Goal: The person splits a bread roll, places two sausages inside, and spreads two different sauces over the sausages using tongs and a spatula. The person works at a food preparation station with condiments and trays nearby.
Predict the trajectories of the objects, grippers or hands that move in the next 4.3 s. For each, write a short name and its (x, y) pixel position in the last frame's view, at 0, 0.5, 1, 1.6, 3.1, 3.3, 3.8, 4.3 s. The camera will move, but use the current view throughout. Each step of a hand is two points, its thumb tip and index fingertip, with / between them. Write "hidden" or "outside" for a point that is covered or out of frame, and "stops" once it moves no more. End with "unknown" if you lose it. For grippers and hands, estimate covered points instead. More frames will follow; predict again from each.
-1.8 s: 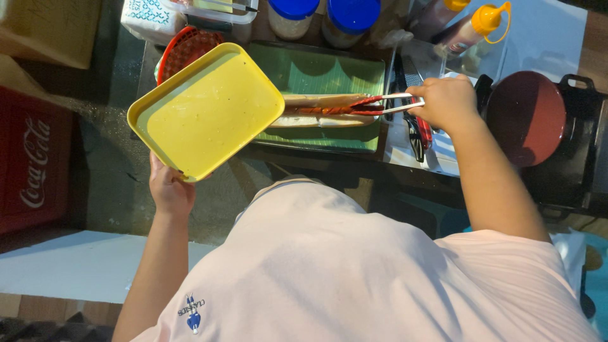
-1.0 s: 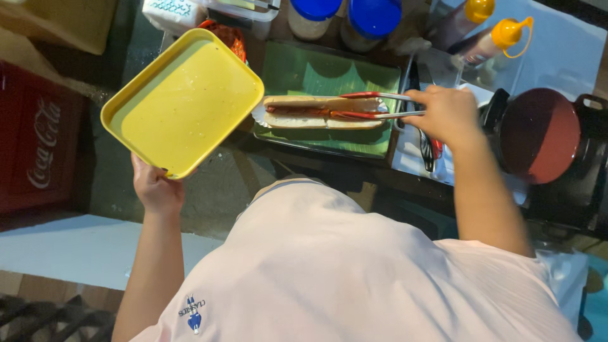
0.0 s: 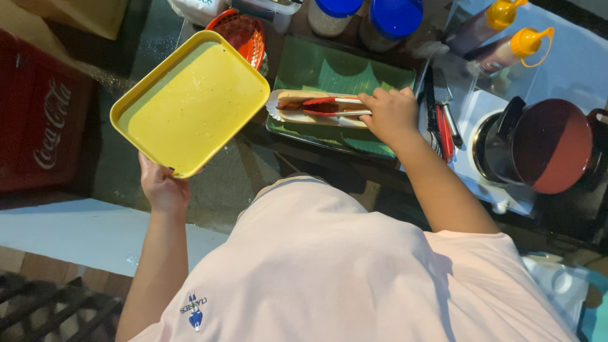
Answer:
yellow plastic tray: (190, 104) (200, 103) (205, 98) (210, 100) (519, 285) (540, 304) (518, 300) (554, 324)
red-tipped metal tongs: (340, 106) (389, 111) (385, 111) (410, 112) outside outside outside outside
left hand: (169, 164)/(149, 128) (175, 161)/(159, 125) (180, 157)/(166, 119) (182, 155)/(170, 118) (481, 243)/(504, 240) (513, 270)/(529, 268) (513, 280)/(519, 268) (557, 298)/(545, 283)
right hand: (361, 119)/(361, 98) (414, 123)/(416, 105) (409, 122)/(409, 105) (429, 122)/(428, 102) outside outside outside outside

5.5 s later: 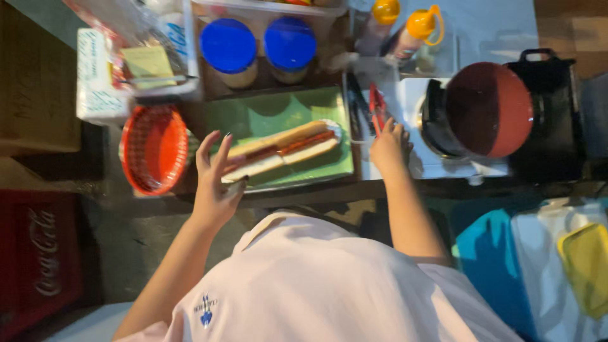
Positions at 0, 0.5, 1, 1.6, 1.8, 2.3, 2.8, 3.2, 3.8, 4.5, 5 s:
red-tipped metal tongs: (378, 112) (368, 101) (355, 85) stops
plastic jar of dark sauce: (290, 63) (290, 63) (289, 63) (278, 80) (267, 101) (249, 138) (241, 137) (243, 149) (221, 123) (238, 138) (222, 129)
blue jar lid: (290, 43) (290, 43) (289, 41) (296, 57) (275, 76) (244, 111) (223, 107) (224, 137) (226, 93) (208, 120) (198, 108)
left hand: (239, 181)/(231, 145) (193, 183)/(170, 148) (175, 189)/(144, 167) (250, 118)/(261, 99) (246, 117)/(276, 101) (225, 144)/(257, 114) (219, 143)/(244, 118) (217, 145)/(251, 116) (222, 148)/(210, 107) (211, 143)/(249, 111) (203, 140)/(227, 104)
right hand: (376, 140)/(393, 118) (331, 94)/(355, 60) (271, 63)/(320, 12) (290, 98)/(316, 28) (272, 124)/(292, 49) (283, 157)/(225, 97) (241, 153)/(214, 78) (278, 161)/(216, 147) (228, 118)/(235, 40) (275, 142)/(194, 134) (195, 132)/(163, 52)

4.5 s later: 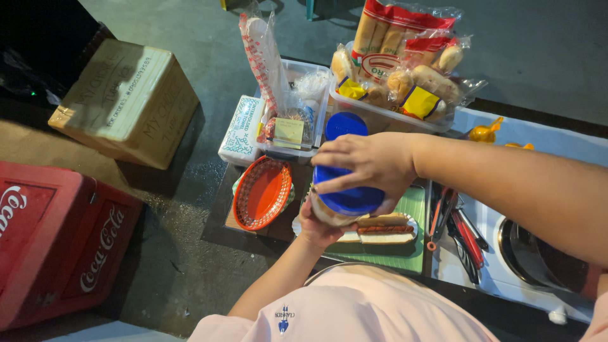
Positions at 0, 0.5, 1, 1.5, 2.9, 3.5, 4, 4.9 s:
plastic jar of dark sauce: (334, 201) (322, 189) (329, 199) (321, 192) (292, 199) (277, 209) (299, 206) (277, 191)
blue jar lid: (348, 185) (332, 171) (348, 190) (337, 174) (381, 157) stops
left hand: (305, 198)/(340, 180) (299, 193)/(322, 170) (300, 185)/(334, 171) (301, 181)/(332, 170) (272, 194)/(300, 181) (268, 208)/(297, 199) (286, 202)/(313, 193) (284, 203)/(307, 192)
right hand: (376, 215)/(318, 190) (312, 187)/(311, 124) (380, 210)/(329, 213) (340, 211)/(324, 142) (399, 138)/(384, 137) (450, 249)/(454, 242) (450, 254)/(457, 245) (443, 240)/(446, 227)

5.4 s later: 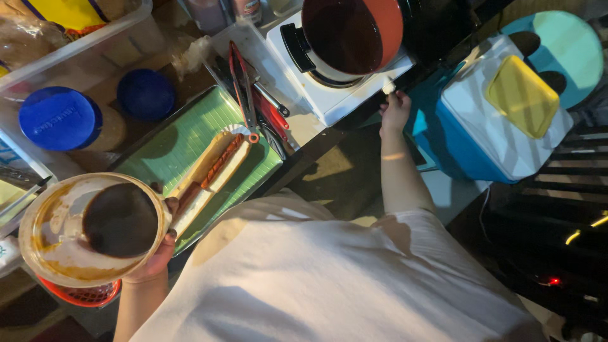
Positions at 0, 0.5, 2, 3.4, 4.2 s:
plastic jar of dark sauce: (95, 228) (104, 229) (134, 217) (119, 249) (139, 244)
red silicone spatula: (272, 114) (272, 114) (273, 96) (186, 166) (176, 161)
left hand: (111, 235)/(136, 197) (119, 235)/(140, 204) (111, 249)/(141, 207) (96, 286)/(115, 235) (114, 282)/(127, 233)
right hand: (392, 84)/(397, 79) (392, 77)/(394, 75) (310, 88)/(312, 88) (256, 125)/(250, 121) (235, 115)/(234, 111)

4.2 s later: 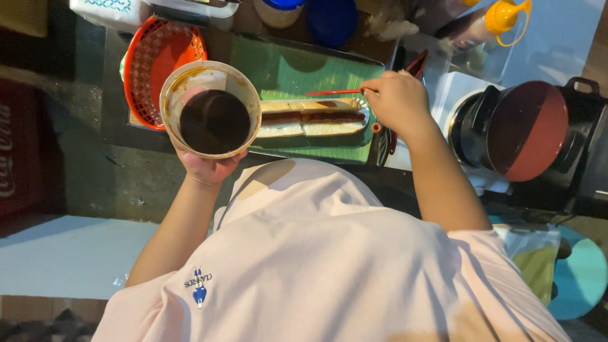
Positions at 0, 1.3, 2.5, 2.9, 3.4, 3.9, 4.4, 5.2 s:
plastic jar of dark sauce: (211, 110) (160, 122) (198, 120) (188, 121) (188, 114) (209, 112) (266, 102) (275, 103)
red silicone spatula: (339, 92) (300, 126) (298, 97) (315, 115) (297, 150) (329, 100) (270, 79) (309, 99)
long split bread roll on paper liner: (303, 118) (290, 118) (299, 121) (298, 120) (297, 118) (315, 134) stops
left hand: (166, 119)/(211, 93) (123, 137)/(167, 108) (156, 132)/(197, 102) (151, 136)/(184, 105) (146, 127)/(192, 99) (159, 122)/(205, 93) (210, 100)/(257, 88) (227, 107)/(255, 72)
right hand: (366, 94)/(366, 90) (324, 135)/(324, 107) (324, 108)/(322, 93) (338, 137)/(348, 118) (328, 141)/(328, 132) (360, 113)/(363, 109) (310, 85)/(305, 75) (335, 110)/(339, 106)

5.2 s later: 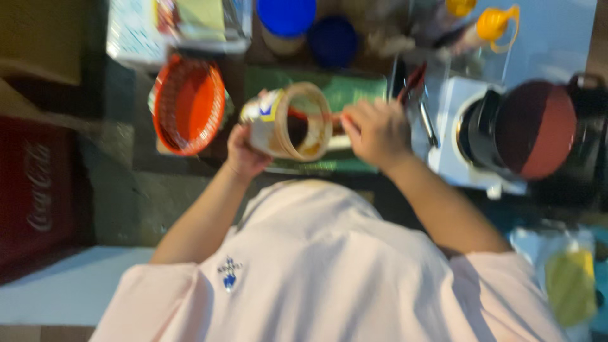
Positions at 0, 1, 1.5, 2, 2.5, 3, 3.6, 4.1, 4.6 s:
plastic jar of dark sauce: (287, 122) (290, 115) (260, 117) (257, 119) (259, 117) (258, 117) (238, 122) (227, 122) (266, 113)
red silicone spatula: (318, 116) (353, 114) (367, 128) (361, 130) (381, 130) (395, 132) (357, 131) (367, 134) (316, 111)
left hand: (244, 129)/(267, 96) (245, 119)/(282, 104) (214, 127)/(250, 106) (208, 130)/(247, 107) (211, 128)/(249, 105) (209, 127)/(247, 104) (188, 134)/(227, 109) (175, 134)/(217, 107) (216, 116)/(259, 103)
right hand: (344, 123)/(347, 119) (389, 127)/(388, 124) (390, 139)/(399, 135) (384, 139)/(394, 136) (402, 142)/(412, 140) (414, 144)/(424, 144) (377, 142)/(386, 139) (384, 144)/(393, 143) (351, 123)/(361, 118)

